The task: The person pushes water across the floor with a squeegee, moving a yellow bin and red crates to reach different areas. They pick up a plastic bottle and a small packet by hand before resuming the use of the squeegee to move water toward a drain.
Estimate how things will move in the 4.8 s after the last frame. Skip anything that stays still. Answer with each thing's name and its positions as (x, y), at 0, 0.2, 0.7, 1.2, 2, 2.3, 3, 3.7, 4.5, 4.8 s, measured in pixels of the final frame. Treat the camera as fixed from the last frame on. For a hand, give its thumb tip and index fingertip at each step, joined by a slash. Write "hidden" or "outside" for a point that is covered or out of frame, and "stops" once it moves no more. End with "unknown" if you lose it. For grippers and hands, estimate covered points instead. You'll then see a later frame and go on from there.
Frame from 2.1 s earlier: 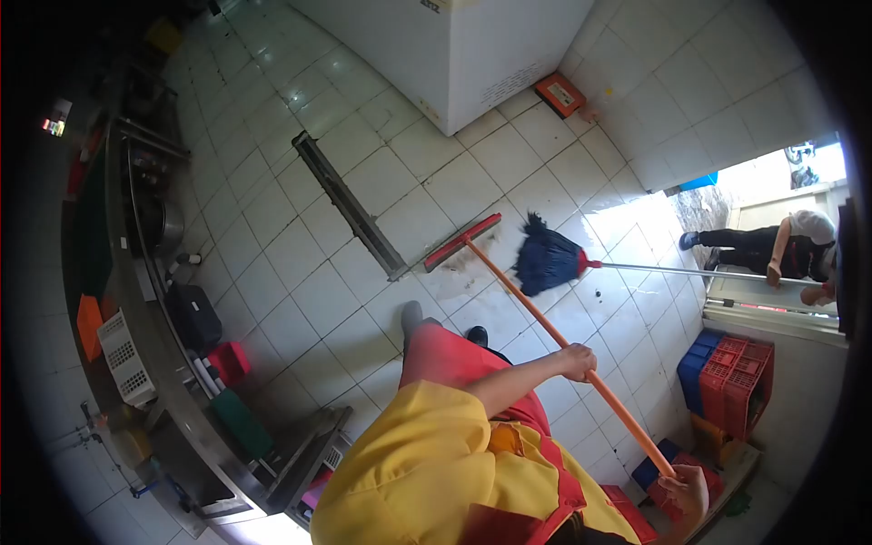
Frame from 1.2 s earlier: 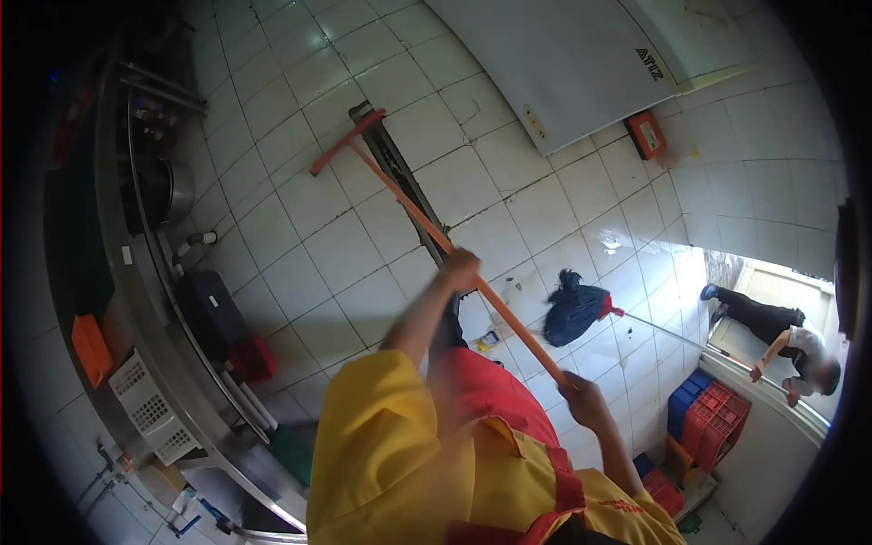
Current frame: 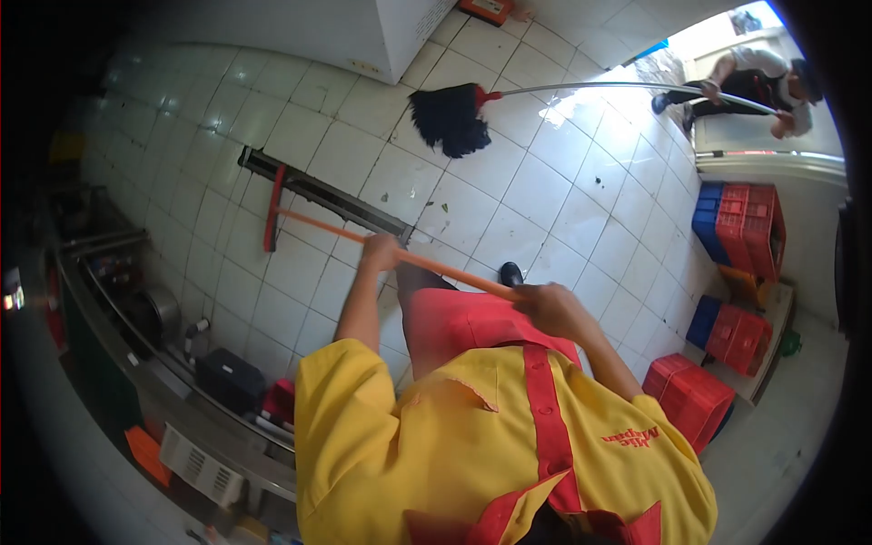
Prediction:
orange-handled floor squeegee: (357, 238) (487, 247) (641, 270) (494, 364) (663, 253) (583, 379) (648, 315) (532, 353) (559, 321) (556, 328)
left hand: (394, 255)/(392, 252) (518, 265)/(516, 262) (672, 281)/(670, 276) (466, 344)/(461, 340) (697, 232)/(693, 229) (596, 337)/(592, 338) (691, 295)/(688, 292) (526, 358)/(526, 355) (643, 271)/(643, 272) (641, 281)/(641, 281)
right hand: (523, 305)/(519, 292) (654, 312)/(650, 303) (775, 333)/(775, 328) (598, 379)/(594, 371) (802, 244)/(798, 229) (715, 316)/(700, 307) (798, 292)/(798, 290) (579, 282)/(576, 280) (702, 216)/(703, 211) (701, 221)/(697, 211)

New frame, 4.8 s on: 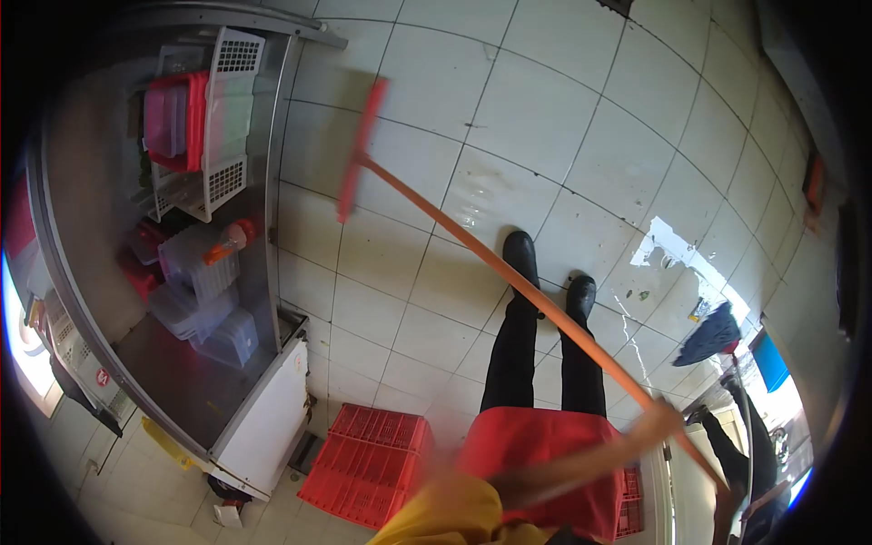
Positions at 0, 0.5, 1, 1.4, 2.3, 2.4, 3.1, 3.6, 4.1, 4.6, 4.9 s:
orange-handled floor squeegee: (501, 267) (370, 242) (568, 318) (568, 344) (396, 351) (442, 361) (584, 355) (383, 372) (473, 406) (592, 467) (526, 484)
left hand: (667, 422)/(665, 422) (356, 225)/(348, 228) (655, 412)/(650, 409) (648, 489)/(644, 487) (436, 351)/(435, 352) (501, 380)/(500, 381) (629, 469)/(627, 469) (382, 355)/(380, 357) (540, 417)/(538, 416) (664, 527)/(673, 520) (435, 526)/(422, 524)
right hand: (721, 479)/(731, 469) (443, 282)/(457, 291) (688, 465)/(690, 468) (677, 524)/(682, 522) (510, 401)/(528, 405) (575, 424)/(589, 430) (664, 505)/(665, 509) (449, 412)/(470, 416) (615, 463)/(623, 459) (701, 527)/(712, 524) (588, 509)/(603, 505)

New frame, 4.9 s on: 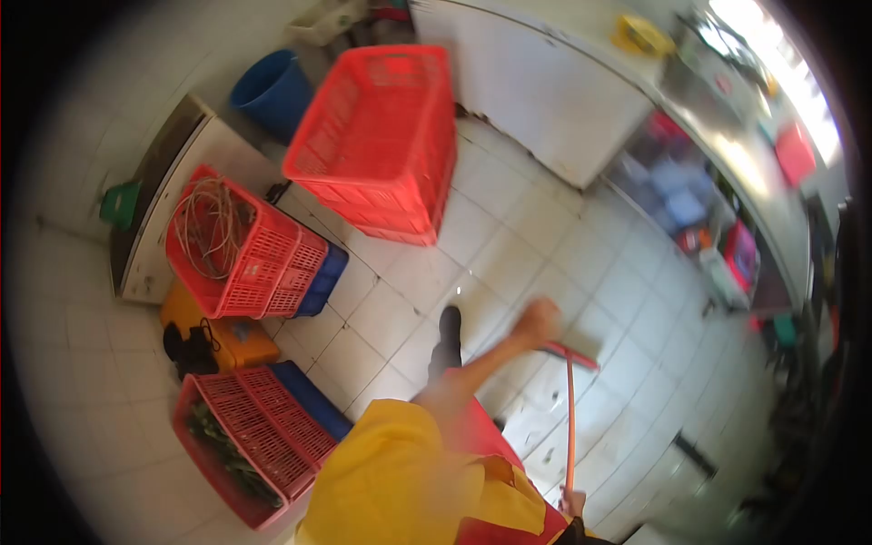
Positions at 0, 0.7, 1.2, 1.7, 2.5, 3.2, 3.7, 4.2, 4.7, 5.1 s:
orange-handled floor squeegee: (572, 416) (599, 243) (592, 185) (619, 204) (603, 219) (520, 136) (410, 92) (370, 63) (379, 89) (377, 105)
stack of empty red crates: (379, 139) (380, 147) (412, 241) (540, 397) (720, 351) stops
left hand: (555, 328)/(556, 309) (420, 188)/(408, 211) (515, 307)/(503, 309) (662, 378)/(660, 386) (696, 349)/(692, 350) (475, 226)/(471, 233) (457, 110)/(456, 108) (384, 75)/(384, 77) (390, 109)/(388, 110) (373, 113)/(374, 114)
right hand: (558, 479)/(560, 488) (627, 319)/(634, 331) (632, 200)/(644, 204) (633, 206)/(644, 203) (635, 207)/(643, 207) (613, 156)/(618, 158) (484, 107)/(493, 109) (411, 78)/(418, 79) (386, 102)/(392, 106) (350, 121)/(353, 120)

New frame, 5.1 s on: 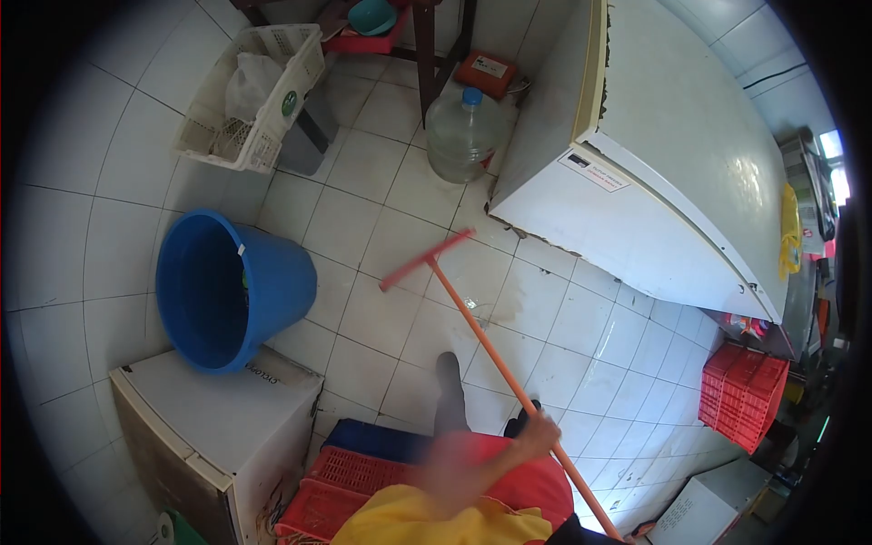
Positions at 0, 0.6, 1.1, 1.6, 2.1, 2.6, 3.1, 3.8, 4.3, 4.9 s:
orange-handled floor squeegee: (496, 358) (424, 186) (430, 223) (472, 341) (466, 371) (469, 392) (565, 479) (495, 481) (637, 516) (562, 437)
left hand: (548, 436)/(547, 434) (444, 209)/(444, 209) (445, 260)/(447, 261) (505, 408)/(504, 404) (521, 437)/(519, 434) (494, 408)/(494, 406) (612, 498)/(610, 495) (516, 479)/(515, 476) (650, 531)/(650, 528) (555, 432)/(557, 426)
right hand: (609, 539)/(620, 544) (511, 339)/(518, 323) (483, 361)/(489, 341) (557, 498)/(561, 482) (572, 522)/(576, 512) (571, 492)/(565, 480) (668, 536)/(669, 528) (589, 524)/(588, 518) outside (628, 512)/(633, 504)

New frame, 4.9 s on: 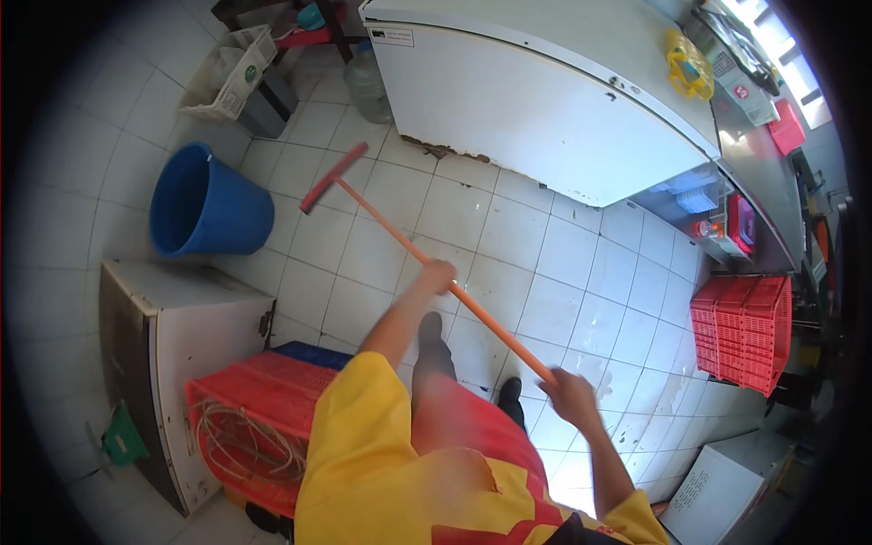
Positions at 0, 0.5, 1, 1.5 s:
orange-handled floor squeegee: (420, 256) (423, 260) (580, 456) (560, 398)
left hand: (441, 285)/(444, 280) (443, 291)/(442, 288) (593, 502)/(591, 500) (571, 439)/(565, 435)
right hand: (541, 381)/(550, 374) (503, 382)/(507, 376) outside (614, 524)/(617, 524)

